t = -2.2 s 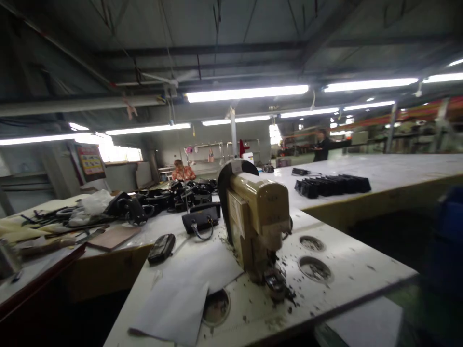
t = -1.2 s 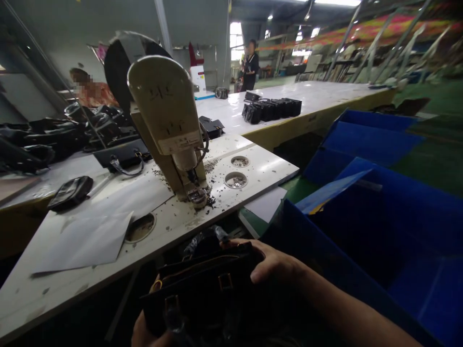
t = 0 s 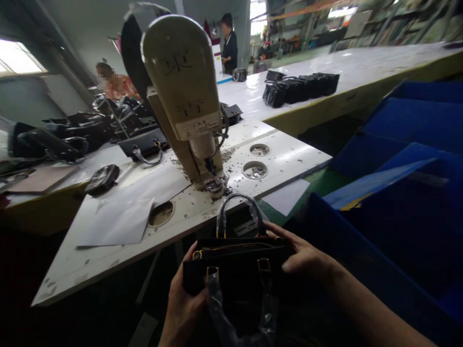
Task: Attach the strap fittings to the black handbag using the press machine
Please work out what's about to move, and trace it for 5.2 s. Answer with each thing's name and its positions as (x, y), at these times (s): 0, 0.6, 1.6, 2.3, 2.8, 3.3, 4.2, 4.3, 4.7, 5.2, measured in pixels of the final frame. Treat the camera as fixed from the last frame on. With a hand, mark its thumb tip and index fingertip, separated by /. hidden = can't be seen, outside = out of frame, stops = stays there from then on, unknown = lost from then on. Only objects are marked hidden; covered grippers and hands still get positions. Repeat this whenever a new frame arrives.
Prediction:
black handbag with plastic-wrapped handles: (237, 278) (240, 288) (243, 294) (233, 289) (227, 294) (225, 293) (228, 296) (228, 296) (234, 300) (207, 304)
left hand: (215, 278)/(195, 243) (226, 298)/(209, 264) (228, 316)/(218, 270) (210, 282)/(213, 276) (196, 285)/(206, 273) (192, 279)/(195, 275) (250, 274)/(237, 254) (252, 272)/(240, 255) (248, 272)/(245, 262) (231, 260)/(226, 247)
right hand: (289, 272)/(260, 224) (270, 292)/(248, 248) (271, 300)/(261, 244) (264, 289)/(253, 259) (251, 280)/(245, 265) (255, 294)/(242, 267) (245, 286)/(252, 288) (247, 288)/(252, 287) (252, 289)/(248, 286) (230, 281)/(229, 283)

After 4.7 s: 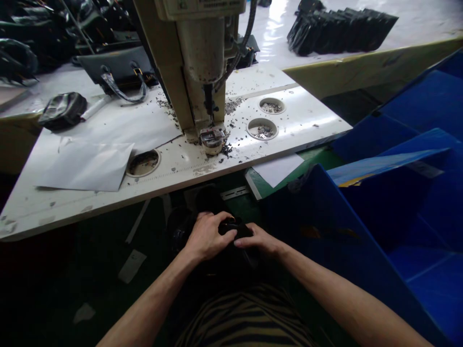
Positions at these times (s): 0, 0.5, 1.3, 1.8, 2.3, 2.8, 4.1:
black handbag with plastic-wrapped handles: (218, 253) (191, 258) (164, 205) (129, 195) (107, 223) (149, 204) (171, 233)
left hand: (235, 231)/(234, 222) (224, 220)/(219, 206) (190, 179)/(191, 164) (133, 143)/(111, 89) (155, 176)/(133, 191) (171, 167)/(158, 164) (206, 181)/(189, 185)
right hand: (238, 246)/(233, 242) (219, 240)/(216, 240) (188, 213)/(184, 193) (170, 172)/(164, 164) (141, 203)/(144, 192) (180, 193)/(176, 154) (208, 200)/(205, 196)

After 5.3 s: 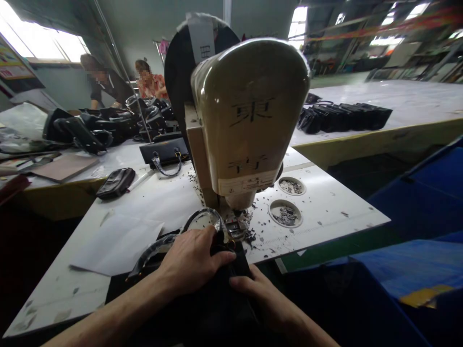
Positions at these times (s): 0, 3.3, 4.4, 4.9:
black handbag with plastic-wrapped handles: (194, 304) (205, 266) (208, 269) (201, 288)
left hand: (231, 251)/(216, 245) (229, 224)/(224, 222) (232, 229)/(229, 222) (226, 234)/(216, 236)
right hand: (232, 280)/(222, 272) (243, 239)/(241, 244) unknown

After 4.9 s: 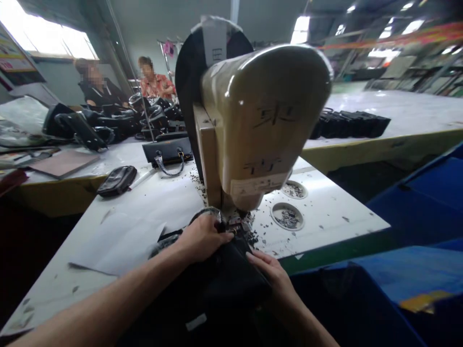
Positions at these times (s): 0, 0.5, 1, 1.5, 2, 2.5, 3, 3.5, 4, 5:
black handbag with plastic-wrapped handles: (206, 289) outside outside outside outside outside outside outside outside (195, 274)
left hand: (230, 235)/(220, 237) (233, 324)/(221, 316) (253, 343)/(242, 333) (257, 328)/(249, 339) outside/(262, 325) outside outside/(269, 339) outside/(260, 333) outside (235, 251)/(224, 232)
right hand: (247, 253)/(242, 256) outside/(268, 330) outside outside outside outside outside outside outside (241, 252)/(232, 254)

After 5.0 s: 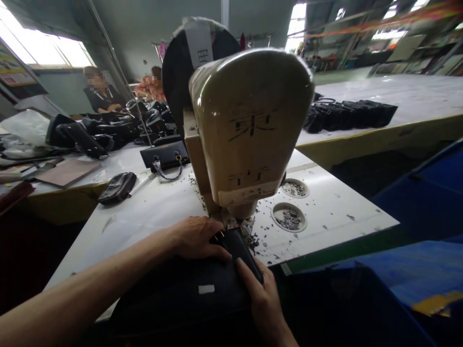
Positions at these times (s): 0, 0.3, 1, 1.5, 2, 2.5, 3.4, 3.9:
black handbag with plastic-wrapped handles: (192, 284) (191, 281) (190, 277) (189, 274) (189, 280) (189, 277) (191, 281) (191, 286)
left hand: (232, 260)/(221, 238) (231, 252)/(228, 239) (230, 239)/(226, 241) stops
right hand: (238, 260)/(231, 261) (240, 258)/(233, 257) (244, 262)/(244, 255) (242, 253)/(243, 248) (244, 252)/(243, 247) (243, 251)/(243, 247) (242, 251)/(245, 248) (243, 256)/(244, 248)

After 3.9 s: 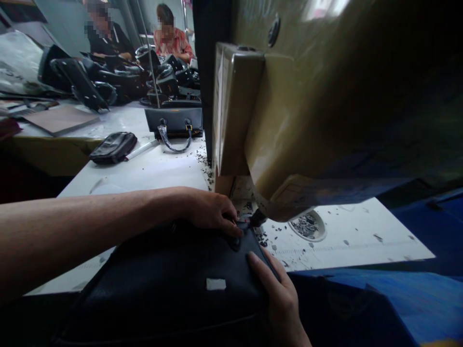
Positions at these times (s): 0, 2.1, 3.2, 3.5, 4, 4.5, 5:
black handbag with plastic-wrapped handles: (184, 280) outside outside outside outside outside outside
left hand: (243, 236)/(238, 232) outside outside outside outside outside outside

